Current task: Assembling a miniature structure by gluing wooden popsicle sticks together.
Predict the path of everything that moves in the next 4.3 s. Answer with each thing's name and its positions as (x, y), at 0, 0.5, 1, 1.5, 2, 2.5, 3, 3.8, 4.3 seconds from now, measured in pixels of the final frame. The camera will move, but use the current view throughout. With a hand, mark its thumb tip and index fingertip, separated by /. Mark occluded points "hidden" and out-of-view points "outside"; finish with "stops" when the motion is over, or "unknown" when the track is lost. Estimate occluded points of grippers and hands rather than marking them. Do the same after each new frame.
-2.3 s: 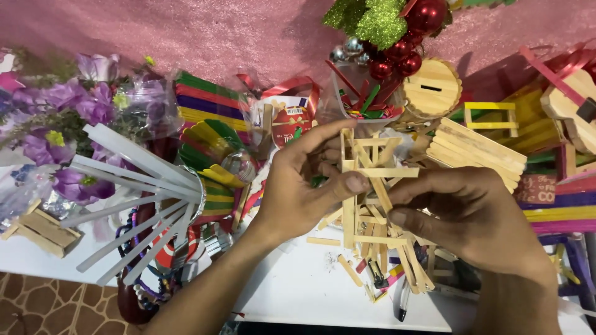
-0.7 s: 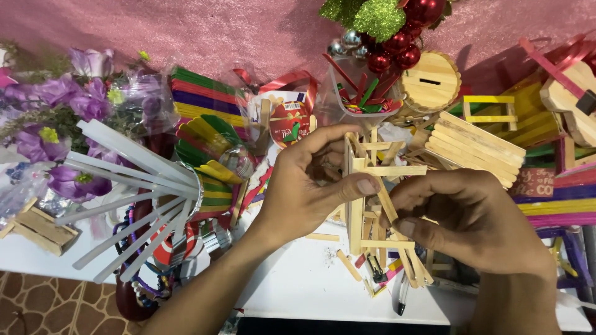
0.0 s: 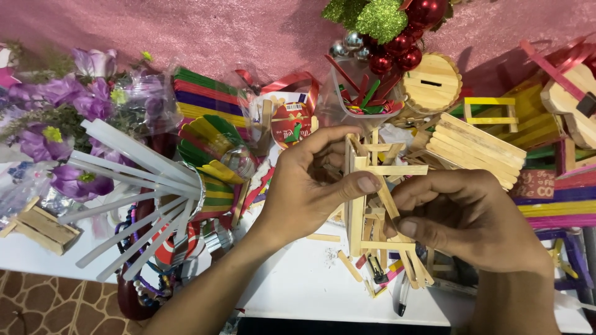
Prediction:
popsicle stick frame structure: (367, 194) (366, 194) (373, 193) (366, 188) (375, 167) (391, 166) (385, 167) (392, 157) (391, 153)
plain wooden popsicle stick: (386, 197) (386, 200) (383, 218) (402, 204) (503, 150) (451, 169) (432, 189) (408, 173) (407, 164)
left hand: (376, 182)/(365, 134) (375, 183)/(364, 134) (370, 228)/(367, 129) (365, 218)/(355, 124) (374, 179)/(341, 104) (389, 192)/(369, 161) (388, 205)/(371, 177) (372, 177)/(359, 163) (368, 172)/(351, 158)
right hand: (400, 227)/(387, 206) (401, 225)/(384, 206) (394, 240)/(380, 221) (405, 219)/(401, 200) (502, 152)/(507, 151) (474, 169)/(480, 158) (456, 188)/(460, 181) (443, 188)/(450, 163) (453, 179)/(464, 160)

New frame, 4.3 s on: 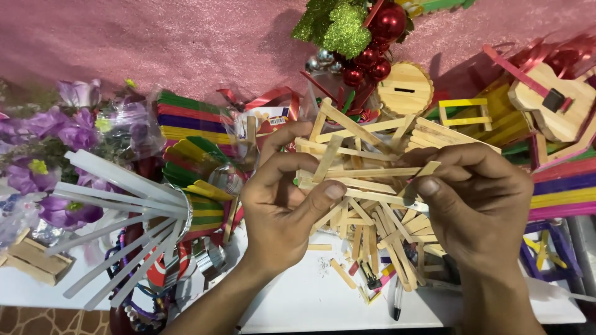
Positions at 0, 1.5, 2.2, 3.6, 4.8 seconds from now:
popsicle stick frame structure: (359, 165) (351, 168) (361, 166) (363, 170) (346, 174)
plain wooden popsicle stick: (377, 173) (384, 170) (379, 168) (383, 169) (418, 151)
left hand: (338, 184)/(321, 172) (340, 189)/(321, 185) (345, 188)/(324, 181) (344, 187)/(326, 178) (323, 183)/(321, 159)
right hand: (420, 185)/(429, 166) (429, 176)/(437, 158) (426, 181)/(434, 151) (437, 182)/(442, 149) (476, 148)/(474, 136)

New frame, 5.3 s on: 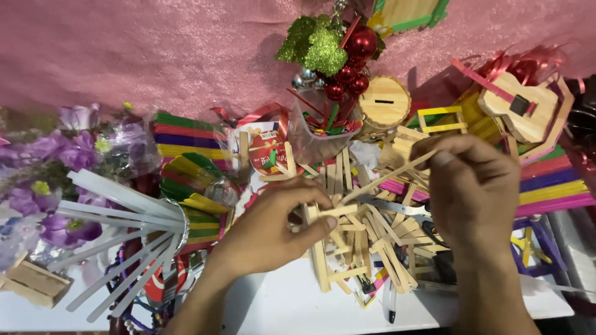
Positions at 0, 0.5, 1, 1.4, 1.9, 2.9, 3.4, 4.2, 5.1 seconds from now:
popsicle stick frame structure: (331, 237) (261, 217) stops
plain wooden popsicle stick: (389, 175) (346, 191) (335, 188) (341, 196) (325, 182) (353, 212) (350, 209) (357, 218) (334, 185)
black-handled scissors: (414, 214) (414, 214) (414, 214) (415, 213) (450, 233) (372, 245) (406, 240) (434, 220) (434, 220)
left hand: (333, 219)/(333, 211) (344, 200)/(344, 190) (335, 192)/(338, 195) (341, 199)/(343, 201) (321, 190)/(327, 185) (349, 216)/(349, 227) (347, 215)/(353, 216) (349, 226)/(350, 186) (279, 211)/(270, 171)
right hand: (434, 160)/(429, 150) (351, 193)/(348, 190) (460, 237)/(450, 229) (448, 233)/(445, 205) (459, 278)/(467, 266) (370, 291)/(377, 286) (385, 277)/(397, 273) (369, 219)/(364, 213) (355, 191)/(362, 185)

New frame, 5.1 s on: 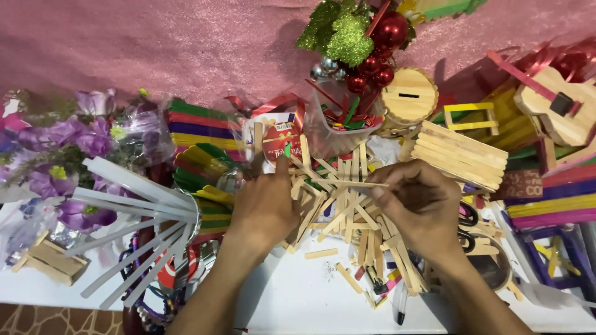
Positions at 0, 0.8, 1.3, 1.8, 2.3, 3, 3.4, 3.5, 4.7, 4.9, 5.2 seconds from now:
popsicle stick frame structure: (305, 209) (305, 209) (316, 217) (332, 194) (342, 189) (345, 186) (348, 181) (349, 182) stops
plain wooden popsicle stick: (352, 183) (367, 177) (366, 176) (373, 169) (358, 181) (352, 183) (365, 175) (367, 175) (383, 213) (381, 213) (379, 211)
left hand: (293, 206)/(285, 164) (297, 217)/(295, 177) (304, 206)/(317, 180) (319, 184)/(309, 160) (338, 184)/(328, 161) (335, 183)/(328, 168) (336, 182)/(334, 153) (338, 183)/(334, 150) (354, 224)/(351, 208) (353, 224)/(350, 209) (350, 221)/(349, 205)
right hand: (375, 191)/(382, 185) (395, 176)/(385, 175) (396, 177)/(388, 174) (394, 180)/(401, 173) (388, 194)/(384, 189) (377, 208)/(376, 204) (395, 202)/(393, 193) (394, 203)/(394, 193) (418, 211)/(416, 209) stops

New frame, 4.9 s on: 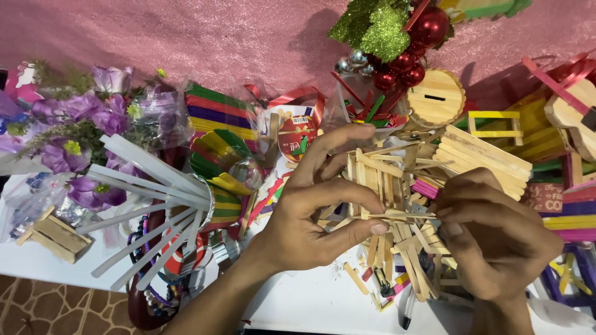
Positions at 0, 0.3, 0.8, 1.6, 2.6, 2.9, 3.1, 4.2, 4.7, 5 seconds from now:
popsicle stick frame structure: (380, 186) (380, 184) (385, 180) (396, 172) (402, 185) (395, 178) (407, 184) (412, 200) (418, 184) (420, 184)
plain wooden popsicle stick: (406, 216) (403, 213) (414, 214) (403, 187) (416, 221) (414, 211) (424, 212) (414, 204) (417, 205) (420, 204)
left hand: (383, 225)/(381, 210) (381, 222)/(381, 204) (379, 213)/(374, 202) (369, 190)/(360, 177) (375, 212)/(385, 178) (370, 210)/(379, 171) (365, 219)/(380, 181) (387, 221)/(391, 178) (379, 226)/(392, 172) (371, 213)/(391, 168)
right hand: (446, 219)/(442, 216) (443, 220)/(438, 215) (440, 231)/(436, 213) (442, 208)/(455, 187) (459, 218)/(465, 210) (449, 206)/(453, 201) (458, 203)/(456, 199) (432, 198)/(438, 192) (423, 193)/(443, 166) (424, 192)/(431, 181)

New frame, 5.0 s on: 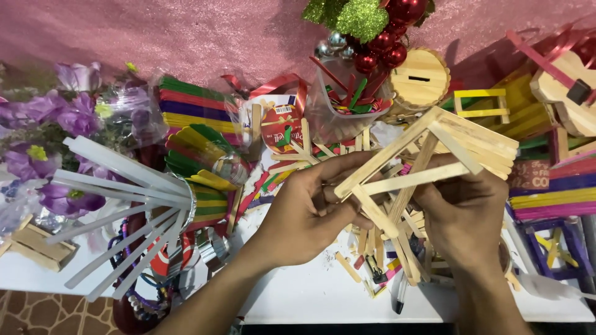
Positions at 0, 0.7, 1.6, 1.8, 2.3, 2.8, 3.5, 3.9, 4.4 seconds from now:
popsicle stick frame structure: (405, 170) (395, 176) (400, 175) (408, 172) (402, 172) (395, 173) (410, 182) (417, 177) (411, 185)
plain wooden popsicle stick: (407, 191) (394, 191) (400, 194) (408, 191) (402, 189) (396, 192) (414, 200) (421, 196) (417, 201)
left hand: (356, 203)/(375, 155) (361, 199)/(366, 155) (359, 203)/(373, 155) (350, 213)/(375, 155) (358, 197)/(371, 152) (356, 199)/(368, 156) (371, 209)/(377, 159) (365, 216)/(380, 157) (375, 208)/(377, 159)
right hand: (411, 178)/(417, 166) (415, 184)/(427, 164) (414, 184)/(428, 172) (418, 182)/(430, 172) (411, 182)/(420, 169) (411, 185)/(422, 168) (415, 178)/(406, 177) (419, 180)/(409, 168) (420, 181)/(412, 186)

